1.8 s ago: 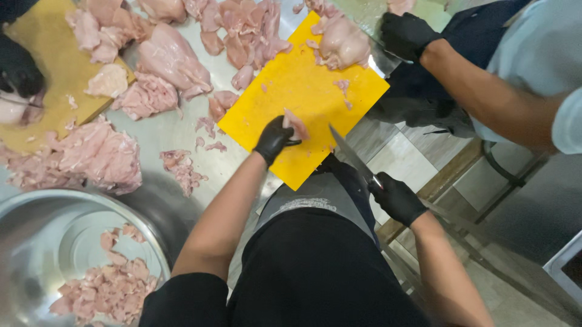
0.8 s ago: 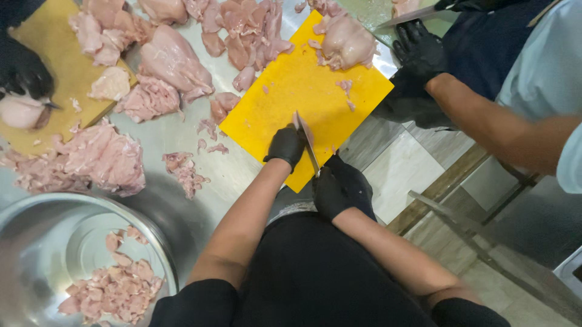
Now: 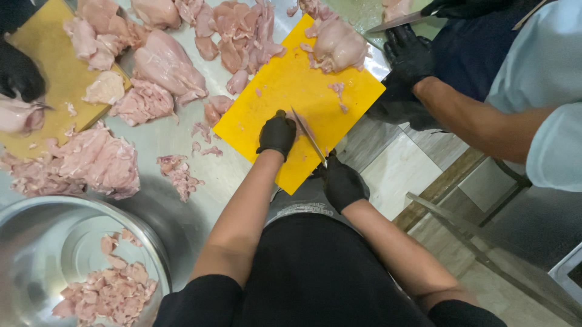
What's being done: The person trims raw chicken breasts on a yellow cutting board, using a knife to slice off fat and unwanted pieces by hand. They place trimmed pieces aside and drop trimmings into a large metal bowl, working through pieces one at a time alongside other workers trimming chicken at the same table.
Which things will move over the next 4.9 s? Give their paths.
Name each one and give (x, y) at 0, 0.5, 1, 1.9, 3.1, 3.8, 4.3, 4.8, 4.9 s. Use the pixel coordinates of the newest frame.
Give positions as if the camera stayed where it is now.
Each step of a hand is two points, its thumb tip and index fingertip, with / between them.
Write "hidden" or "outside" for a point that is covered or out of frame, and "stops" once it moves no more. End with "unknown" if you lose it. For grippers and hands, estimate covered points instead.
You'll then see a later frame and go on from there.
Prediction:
kitchen knife: (311, 139) (297, 123) (314, 134) (296, 129) (342, 165) (375, 162) (380, 143) (371, 151) (369, 154)
small raw chicken piece: (297, 123) (299, 119) (290, 123) (294, 118) (296, 115) (284, 45) (297, 65) (284, 43) (286, 51)
left hand: (291, 116)/(285, 116) (295, 124)/(291, 121) (283, 127)/(279, 126) (286, 134)/(282, 119) (291, 127)/(275, 104) (294, 50)/(280, 40) (304, 66)/(284, 55) (302, 25)/(269, 11) (273, 6)/outside
right hand: (327, 174)/(330, 150) (307, 147)/(315, 144) (327, 163)/(335, 154) (309, 158)/(319, 157) (357, 186)/(362, 183) (387, 185)/(391, 189) (392, 171)/(401, 171) (371, 49)/(367, 38) (372, 47)/(367, 31)

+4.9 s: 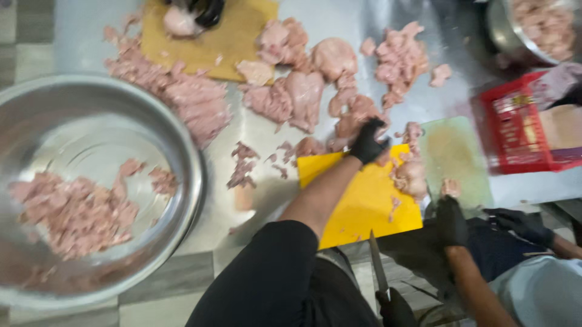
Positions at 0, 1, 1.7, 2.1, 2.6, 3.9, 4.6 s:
kitchen knife: (377, 265) (381, 151) (358, 244) (368, 240) (331, 223) (324, 220) (330, 195)
large raw chicken piece: (270, 101) (338, 129) (341, 181) (342, 197) (347, 198) stops
ragged chicken trimming: hidden hidden hidden (318, 188) (315, 193) (316, 208) (274, 185)
left hand: (399, 130)/(393, 113) (328, 126)/(337, 103) (343, 174)/(343, 174) (324, 196)/(320, 189) (308, 185)/(304, 171) (317, 211)/(315, 205) (278, 191)/(279, 185)
right hand: (433, 200)/(434, 188) (373, 144)/(367, 151) (349, 266)/(346, 267) (356, 265)/(356, 264) (330, 252)/(337, 247) (325, 250)/(333, 249) (330, 219)/(341, 218)

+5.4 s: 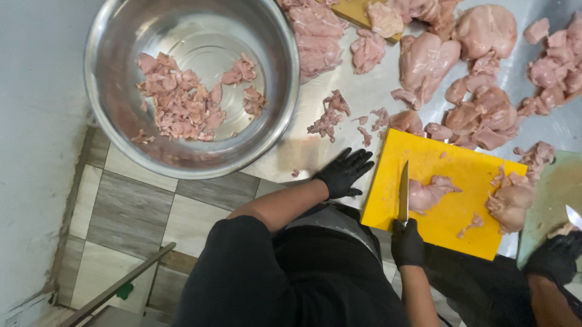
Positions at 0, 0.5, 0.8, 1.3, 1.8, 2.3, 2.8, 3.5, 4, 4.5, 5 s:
kitchen knife: (404, 195) (401, 198) (399, 198) (403, 200) (409, 198) (405, 197) (409, 197) (402, 197) (396, 198) (398, 202) (424, 231)
bunch of chicken scraps: (329, 115) (329, 115) (329, 115) (337, 102) (369, 128) (291, 98) (207, 67) stops
large metal bowl: (192, 77) (192, 77) (192, 77) (192, 77) (192, 77) (192, 77) (192, 77) (192, 77) (201, 81) (245, 97) (245, 97)
left hand: (359, 193)/(371, 163) (356, 172)/(362, 149) (340, 208)/(355, 182) (359, 144)/(342, 96) (378, 129)/(377, 126) (274, 81)/(234, 55) (393, 128)/(399, 101) (347, 142)/(346, 140) (309, 124)/(269, 93) (379, 135)/(375, 96) (419, 220)/(423, 209)
right hand: (394, 222)/(404, 225) (392, 226)/(400, 227) (391, 225)/(399, 226) (392, 226)/(397, 226) (398, 225)/(406, 227) (397, 223)/(403, 227) (398, 222)/(404, 229) (392, 223)/(400, 227) (388, 224)/(395, 227) (388, 229)/(389, 231) (402, 253)/(400, 257)

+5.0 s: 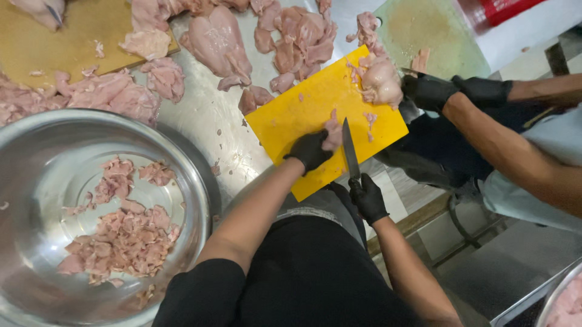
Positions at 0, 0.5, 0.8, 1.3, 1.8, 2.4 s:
kitchen knife: (350, 152) (333, 152) (330, 151) (313, 130) (343, 173) (335, 146)
left hand: (335, 150)/(333, 138) (286, 119)/(280, 118) (314, 129)/(307, 128) (311, 131)/(303, 131) (290, 102)/(280, 101) (317, 129)/(312, 128)
right hand: (351, 182)/(353, 185) (338, 180)/(338, 183) (329, 183)/(341, 178) (316, 158)/(323, 164) (345, 202)/(353, 197) (336, 181)/(343, 177)

